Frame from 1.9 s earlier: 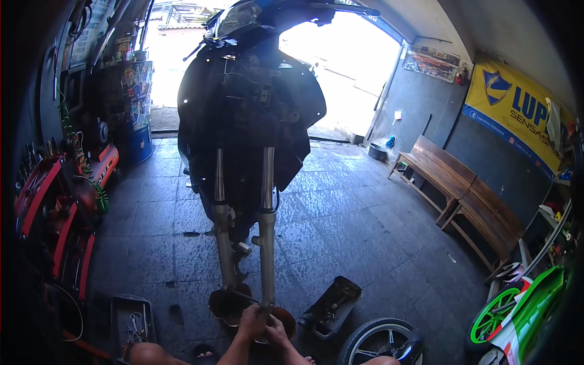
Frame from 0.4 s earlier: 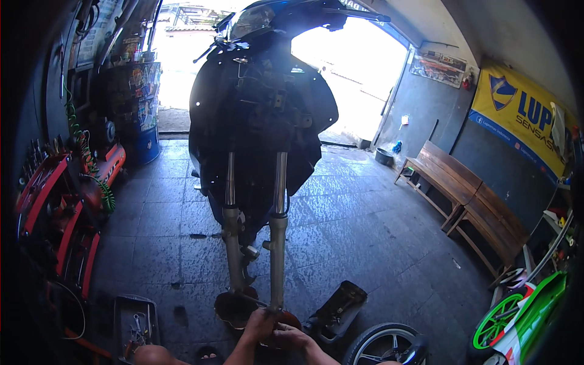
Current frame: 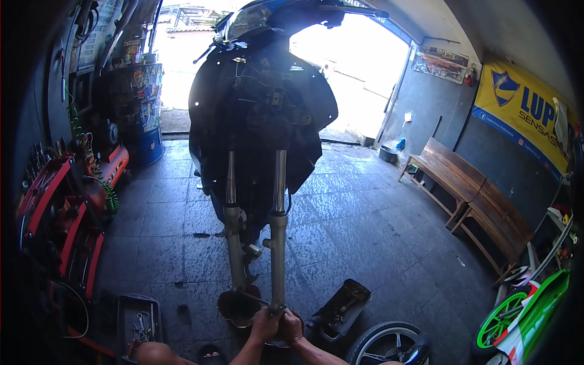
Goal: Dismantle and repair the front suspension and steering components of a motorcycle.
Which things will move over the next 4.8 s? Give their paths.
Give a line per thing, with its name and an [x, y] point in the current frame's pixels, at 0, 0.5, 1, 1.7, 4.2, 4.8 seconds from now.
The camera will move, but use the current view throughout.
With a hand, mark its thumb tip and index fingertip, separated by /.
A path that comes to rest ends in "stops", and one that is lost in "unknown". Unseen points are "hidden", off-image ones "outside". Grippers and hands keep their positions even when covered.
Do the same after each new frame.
long bent metal wrench: hidden hidden hidden hidden [321, 267] [320, 238]
left hand: [284, 311]/[282, 311] [283, 310]/[283, 311] [281, 320]/[278, 320] outside [300, 158]/[301, 143] [274, 139]/[280, 116]
right hand: [273, 319]/[277, 313] [279, 327]/[276, 321] [272, 332]/[273, 330] [206, 350]/[207, 355] [306, 290]/[301, 301] [312, 246]/[306, 257]

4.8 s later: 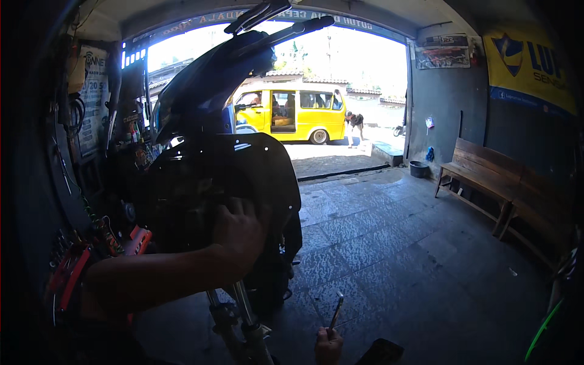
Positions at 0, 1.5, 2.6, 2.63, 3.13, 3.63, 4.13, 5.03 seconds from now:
long bent metal wrench: [335, 317] [345, 316] [345, 315] [345, 316] [344, 316] [340, 314] [312, 340] [297, 352]
left hand: [249, 236]/[249, 208] [203, 157]/[219, 138] [182, 175]/[176, 149] [180, 173]/[175, 148] [172, 161]/[173, 144] [176, 172]/[170, 151] [189, 170]/[174, 144] [197, 165]/[182, 145]
right hand: [325, 326]/[319, 336] [332, 320]/[332, 327] [330, 322]/[331, 328] [330, 322]/[331, 328] [329, 322]/[331, 329] [331, 319]/[328, 327] [302, 348]/[302, 361] [288, 363]/outside

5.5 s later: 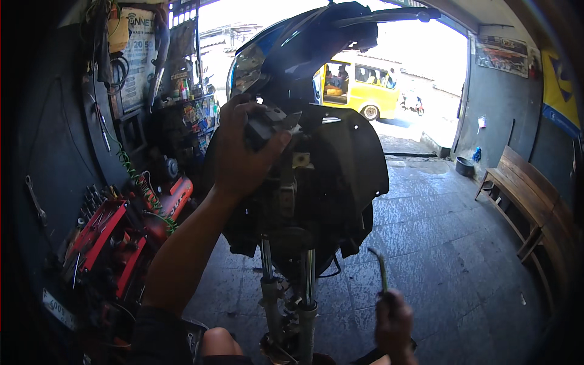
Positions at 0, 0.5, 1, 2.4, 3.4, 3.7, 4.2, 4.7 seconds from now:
long bent metal wrench: [384, 281] [349, 215] [328, 204] [382, 263] [370, 248] [404, 241] [382, 241] [373, 238]
left hand: [278, 135]/[259, 106] [278, 142]/[258, 110] [279, 145]/[259, 110] [278, 149]/[259, 112] [285, 148]/[264, 116] [281, 146]/[261, 115] [270, 147]/[254, 118] [272, 142]/[259, 111]
right hand: [381, 298]/[379, 299] [372, 227]/[370, 220] [346, 249]/[342, 221] [317, 229]/[330, 236] [340, 231]/[337, 235] [354, 227]/[358, 232] [334, 223]/[338, 225] [334, 230]/[327, 227]

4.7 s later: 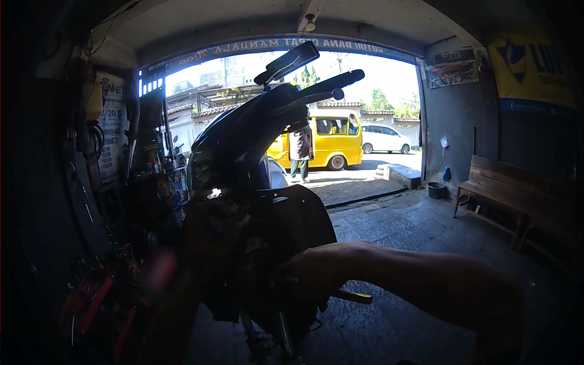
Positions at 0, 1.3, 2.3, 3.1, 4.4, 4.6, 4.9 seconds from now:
long bent metal wrench: [339, 294] [332, 300] [328, 291] [342, 279] [340, 286] [337, 290] [333, 293]
right hand: [301, 293]/[297, 290] [285, 288]/[283, 290] [293, 297]/[283, 281] [316, 279]/[311, 269] [306, 288]/[302, 278] [302, 289]/[296, 278] [299, 292]/[291, 279]

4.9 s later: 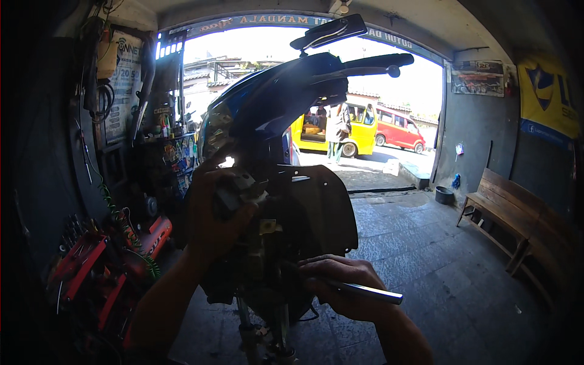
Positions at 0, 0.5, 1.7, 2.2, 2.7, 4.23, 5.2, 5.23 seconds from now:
long bent metal wrench: [347, 287] [329, 288] [338, 278] [331, 283] [357, 275] [357, 287] stops
right hand: [309, 283]/[302, 268] [301, 280]/[295, 271] [320, 248]/[293, 266] [311, 251]/[290, 272] [339, 245]/[322, 275] [323, 249]/[305, 283] [323, 253]/[308, 273] [330, 254]/[313, 275]

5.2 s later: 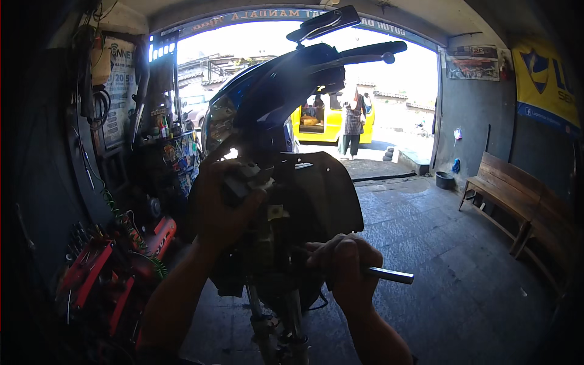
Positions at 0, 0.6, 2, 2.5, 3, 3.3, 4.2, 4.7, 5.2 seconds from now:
long bent metal wrench: [362, 270] [360, 253] [362, 269] [360, 267] stops
straight metal pipe: hidden hidden hidden outside outside outside [376, 346] [365, 352] [340, 349]
left hand: [256, 194]/[240, 165] [251, 193]/[236, 164] [261, 197]/[232, 155] [281, 184]/[225, 146] outside outside outside outside outside
right hand: [339, 237]/[323, 260] [352, 206]/[341, 253] [350, 253]/[332, 264] [274, 283]/[284, 267] [385, 330]/[379, 326] [406, 328]/[403, 326] [384, 331]/[377, 334] [359, 341]/[353, 341] outside

